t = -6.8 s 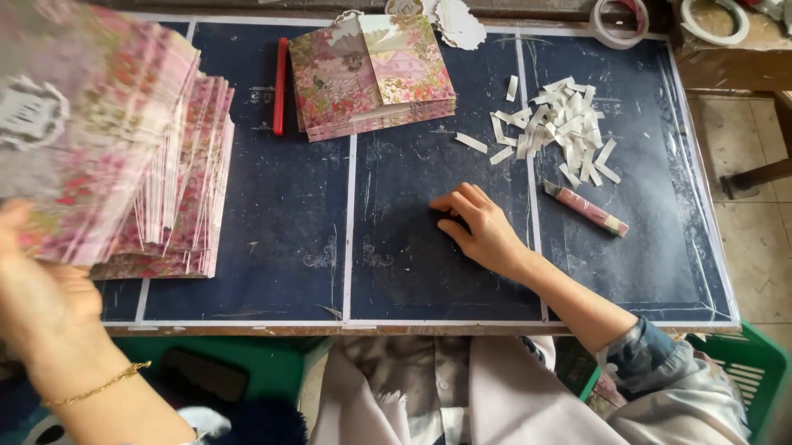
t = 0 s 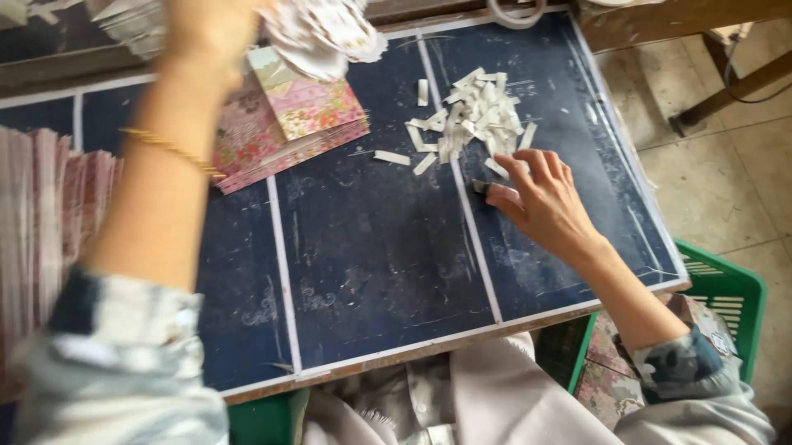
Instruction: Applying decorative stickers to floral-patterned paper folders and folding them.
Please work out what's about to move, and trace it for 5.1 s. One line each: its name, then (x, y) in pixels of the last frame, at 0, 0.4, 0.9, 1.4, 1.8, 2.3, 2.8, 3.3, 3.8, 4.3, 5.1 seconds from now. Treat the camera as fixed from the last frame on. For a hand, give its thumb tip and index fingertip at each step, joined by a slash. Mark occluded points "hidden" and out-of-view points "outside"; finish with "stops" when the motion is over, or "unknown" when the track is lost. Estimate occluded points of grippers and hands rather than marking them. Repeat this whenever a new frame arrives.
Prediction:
pink paper-wrapped cutter blade: (505, 195) (482, 227) (480, 244) (480, 244) (450, 233) (434, 195) (398, 158) (387, 199) (386, 204) (452, 71) (477, 36)
pile of white backing strips: (473, 117) (473, 117) (473, 117) (490, 121) (481, 122) stops
floral gatefold folder: (282, 105) (282, 105) (282, 105) (282, 105) (267, 107) (279, 114) (268, 120) (296, 152) (332, 215) (341, 220) (341, 220)
right hand: (489, 199)/(493, 162) (503, 240)/(489, 219) (507, 161)/(535, 94) (504, 150)/(520, 107) (453, 245)/(450, 224) (442, 209)/(434, 194) (391, 172)/(388, 163) (391, 196)/(381, 186) (387, 206)/(382, 199) (445, 95)/(460, 78) (460, 60)/(468, 72)

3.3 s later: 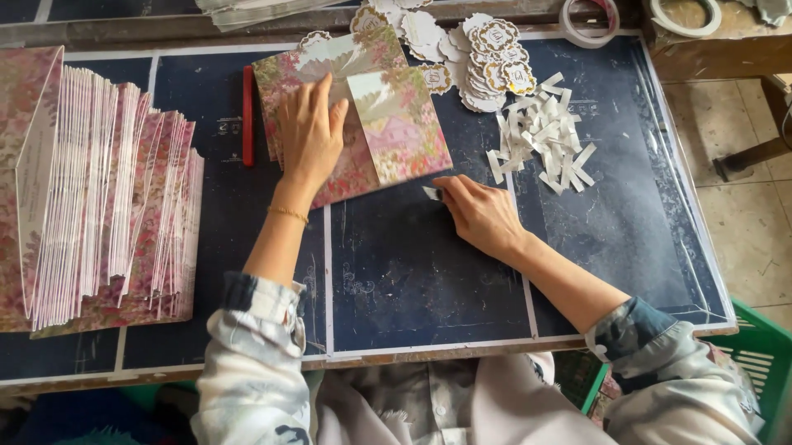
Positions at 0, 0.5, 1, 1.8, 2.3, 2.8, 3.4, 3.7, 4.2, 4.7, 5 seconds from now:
pink paper-wrapped cutter blade: (439, 195) (435, 201) (519, 80) (556, 47) (461, 121) (450, 141) (431, 156) (435, 126) (450, 159) (464, 171) (450, 180)
floral gatefold folder: (361, 136) (388, 203) (395, 211) stops
white and gold sticker: hidden hidden (494, 77) (492, 65) (406, 146) (411, 156) (405, 153) (413, 160) (414, 160) (430, 178) (417, 191)
white and gold sticker: hidden hidden hidden (522, 44) (430, 123) (461, 83) stops
left hand: (342, 100)/(329, 76) (384, 172)/(377, 141) (422, 191)/(419, 160) (406, 169)/(407, 156) (406, 158)/(391, 140) (394, 164)/(402, 153) (394, 171)/(388, 133) (401, 174)/(393, 137) (403, 173)/(390, 137) (361, 156)/(353, 127) (385, 186)/(382, 156)
right hand: (447, 193)/(439, 182) (439, 202)/(435, 194) (509, 102)/(527, 87) (536, 68)/(544, 81) (442, 134)/(448, 141) (439, 150)/(435, 147) (432, 165)/(418, 131) (458, 149)/(433, 121) (439, 173)/(446, 145) (441, 184)/(450, 191) (431, 201)/(431, 180)

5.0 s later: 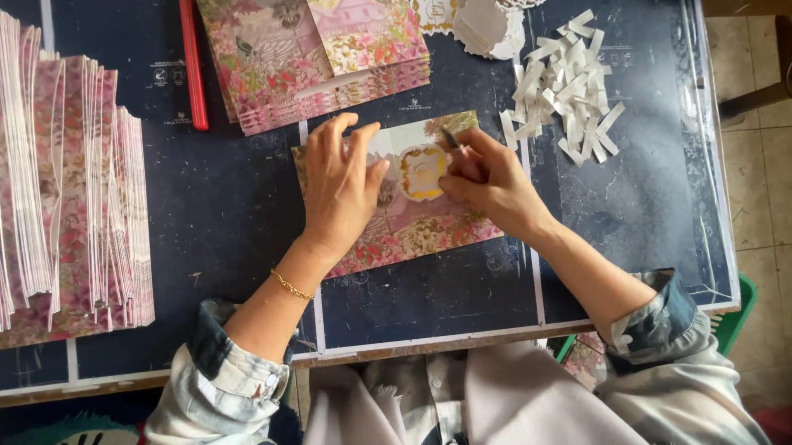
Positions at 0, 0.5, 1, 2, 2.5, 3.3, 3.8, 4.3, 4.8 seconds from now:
pink paper-wrapped cutter blade: (460, 155) (440, 170) (432, 174) (423, 182) (395, 205) (457, 201) hidden hidden hidden
white and gold sticker: (423, 172) (405, 191) (400, 192) (398, 194) (395, 188) hidden hidden hidden hidden
white and gold sticker: (480, 25) (480, 25) (480, 25) (480, 25) (480, 25) (480, 25) (479, 30) (427, 151) (426, 147)
floral gatefold folder: (316, 43) (316, 43) (316, 43) (316, 43) (316, 43) (393, 190) (387, 197) stops
left hand: (382, 162)/(379, 126) (369, 178)/(379, 140) (376, 184)/(379, 139) (377, 186)/(379, 142) (327, 94)/(323, 40) (399, 255)/(398, 201) (429, 165)/(415, 169) (392, 186)/(391, 183) (405, 162)/(402, 166)
right hand: (440, 184)/(440, 158) (424, 197)/(419, 165) (418, 198)/(408, 177) (421, 192)/(417, 179) (411, 197)/(409, 183) (458, 209)/(460, 209) (476, 40)/(503, 18) (439, 168)/(469, 163) (466, 159)/(456, 110)

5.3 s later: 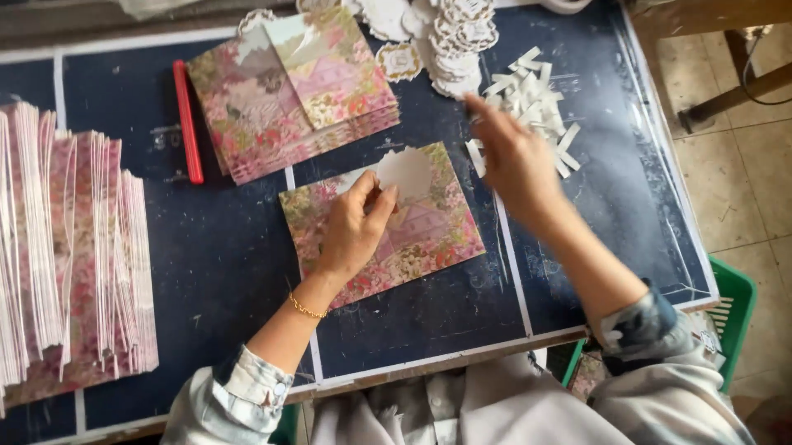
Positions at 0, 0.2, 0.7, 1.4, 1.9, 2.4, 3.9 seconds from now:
pink paper-wrapped cutter blade: hidden (500, 113) (417, 178) (401, 200) (395, 197) (392, 199) (382, 248)
white and gold sticker: (405, 174) (386, 174) (387, 184) (377, 225) stops
left hand: (398, 196)/(393, 206) (378, 194)/(377, 211) (358, 186)/(379, 186) (341, 217)/(341, 184) (357, 233)/(344, 184) (354, 233)/(343, 183) (298, 147)/(310, 123)
right hand: (478, 139)/(466, 118) (478, 128)/(487, 115) (410, 176)/(425, 187) (394, 227)/(405, 222) (389, 225)/(379, 203) (394, 223)/(384, 206) (389, 239)/(378, 226)

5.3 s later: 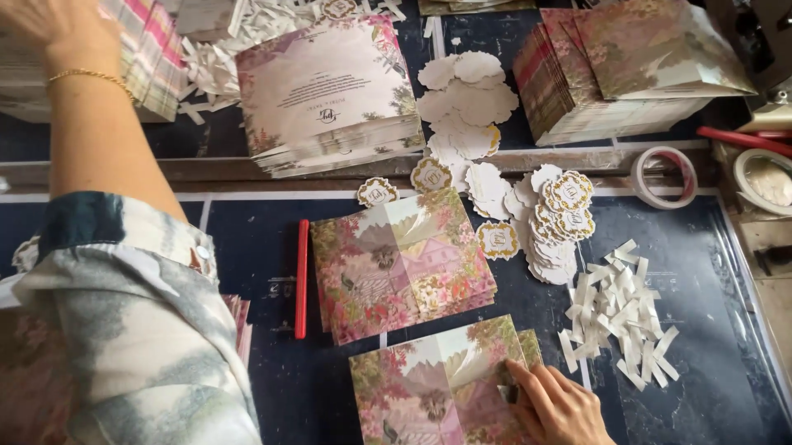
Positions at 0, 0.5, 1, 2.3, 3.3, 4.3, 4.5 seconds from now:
pink paper-wrapped cutter blade: (510, 393) (514, 399) (515, 401) (714, 298) hidden hidden hidden
floral gatefold folder: (443, 389) (443, 389) (443, 389) (443, 389) (443, 389) (486, 385) (481, 382)
thick stack of floral folders: hidden hidden hidden hidden (458, 244) (471, 299) (471, 299)
right hand: (519, 393)/(512, 361) (529, 393)/(514, 364) (526, 393)/(516, 365) (706, 267)/(664, 256) (485, 295)/(484, 287) (569, 395)/(585, 359) (560, 398)/(573, 356)

